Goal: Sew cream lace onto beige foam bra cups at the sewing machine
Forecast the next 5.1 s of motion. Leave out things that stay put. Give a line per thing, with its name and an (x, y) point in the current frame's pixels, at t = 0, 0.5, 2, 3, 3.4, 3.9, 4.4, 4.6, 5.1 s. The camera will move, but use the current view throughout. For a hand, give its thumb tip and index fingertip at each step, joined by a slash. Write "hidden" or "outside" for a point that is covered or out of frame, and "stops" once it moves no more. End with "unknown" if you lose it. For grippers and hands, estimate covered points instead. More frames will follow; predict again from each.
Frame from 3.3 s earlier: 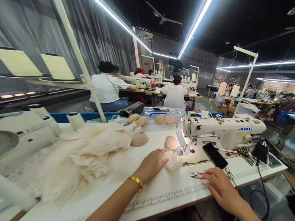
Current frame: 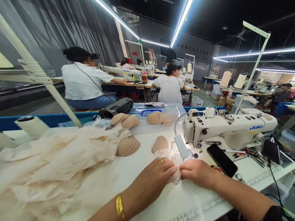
cream lace piece: (172, 168) (176, 165) (176, 163) (176, 164) (176, 163) (173, 156) (162, 206) (160, 214) (165, 204)
beige foam bra cup: (175, 175) (181, 171) (182, 171) (182, 172) (181, 171) (178, 158) (170, 205) (173, 219) (178, 202)
left hand: (165, 174)/(172, 180) (174, 169)/(177, 177) (183, 158)/(184, 164) (182, 161)/(184, 163) (179, 157)/(181, 161) unknown
right hand: (184, 172)/(183, 179) (191, 167)/(186, 173) (192, 163)/(189, 166) (195, 163)/(193, 169) (194, 162)/(194, 167) (189, 165)/(186, 167) (177, 220)/(175, 205) (180, 220)/(176, 201) (184, 206)/(189, 176)

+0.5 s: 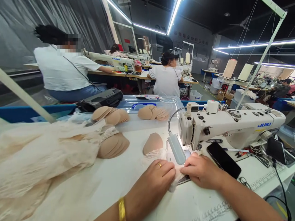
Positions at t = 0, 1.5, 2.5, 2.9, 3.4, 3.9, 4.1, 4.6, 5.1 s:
cream lace piece: (171, 169) (172, 166) (172, 166) (171, 165) (168, 157) outside outside outside (160, 218)
beige foam bra cup: (177, 174) (178, 173) (179, 174) (178, 173) (173, 159) outside outside (173, 218) (174, 217)
left hand: (168, 174)/(172, 183) (180, 160)/(181, 166) (178, 164)/(181, 165) (175, 158)/(178, 162) unknown
right hand: (189, 170)/(184, 176) (190, 164)/(186, 168) (193, 164)/(192, 171) (193, 163)/(193, 170) (187, 168)/(184, 170) outside/(170, 220) outside/(171, 216) outside/(187, 181) (182, 220)/(188, 180)

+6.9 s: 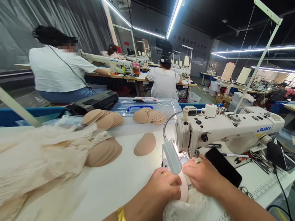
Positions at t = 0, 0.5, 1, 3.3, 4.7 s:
cream lace piece: (187, 206) (185, 202) (179, 198) (182, 174) (179, 171)
beige foam bra cup: (183, 187) (181, 185) (179, 181) (174, 189) (179, 176)
right hand: (192, 173)/(185, 178) (192, 173)/(183, 176) (194, 173)/(183, 174) (195, 172)/(197, 180) (190, 167)/(186, 168)

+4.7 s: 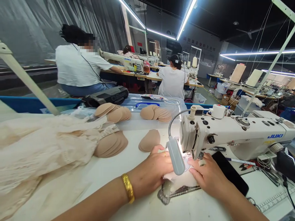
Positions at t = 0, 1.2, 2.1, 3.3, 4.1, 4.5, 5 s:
cream lace piece: (182, 172) (177, 167) (174, 162) (166, 148) stops
beige foam bra cup: (181, 177) (175, 169) (173, 165) (170, 150) stops
left hand: (165, 173)/(182, 175) (166, 173)/(177, 177) (177, 181)/(174, 188) outside (73, 220)/(86, 197) outside outside
right hand: (192, 168)/(188, 169) (197, 165)/(197, 172) (189, 180)/(191, 188) (174, 215)/outside (159, 207)/(156, 202) outside outside

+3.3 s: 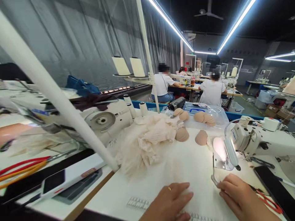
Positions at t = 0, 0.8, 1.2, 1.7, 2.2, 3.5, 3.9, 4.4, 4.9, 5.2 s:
cream lace piece: (177, 169) (177, 169) (196, 178) (202, 211) (207, 209) (215, 194) (223, 204) (214, 162) (211, 159) (214, 159)
beige foam bra cup: (201, 138) (201, 138) (201, 138) (201, 138) (201, 138) (203, 167) (204, 197) (210, 169) (210, 169) (214, 170)
left hand: (178, 201)/(187, 187) (179, 161)/(178, 155) (183, 187)/(185, 183) (193, 183)/(189, 189) (199, 187)/(188, 191) (201, 157)/(198, 160) (217, 198)/(223, 176) (203, 167)/(198, 172) (204, 171)/(198, 173) (206, 177)/(204, 177)
right hand: (223, 191)/(217, 193) (214, 179)/(210, 176) (204, 201)/(201, 201) outside/(205, 202) (215, 185)/(215, 191) (225, 165)/(220, 165) (219, 190)/(214, 179) (222, 170)/(217, 174) (224, 173)/(220, 181) (227, 172)/(222, 181)

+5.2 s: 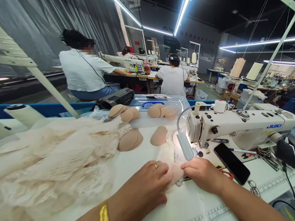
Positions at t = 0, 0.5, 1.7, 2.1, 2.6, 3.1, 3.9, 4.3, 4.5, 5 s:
cream lace piece: (171, 165) (169, 176) (177, 167) (181, 165) (183, 167) (181, 162) (163, 209) (171, 207) (175, 205) (176, 203)
beige foam bra cup: (175, 174) (175, 176) (184, 171) (187, 168) (187, 169) (184, 166) (169, 219) (178, 215) (181, 210) (182, 208)
left hand: (166, 187)/(162, 190) (164, 171)/(163, 182) (179, 173)/(187, 172) (183, 166)/(189, 167) (184, 160)/(189, 162) (183, 154)/(182, 161) (163, 201)/(169, 189) (163, 197)/(170, 188) (168, 191)/(174, 189) (171, 192)/(178, 185)
right hand: (190, 169)/(186, 181) (190, 169)/(186, 179) (194, 172)/(190, 178) (195, 166)/(195, 171) (197, 162)/(196, 167) (197, 162)/(197, 167) outside/(182, 188) (188, 220)/(192, 183) (192, 213)/(194, 178) (193, 209)/(193, 177)

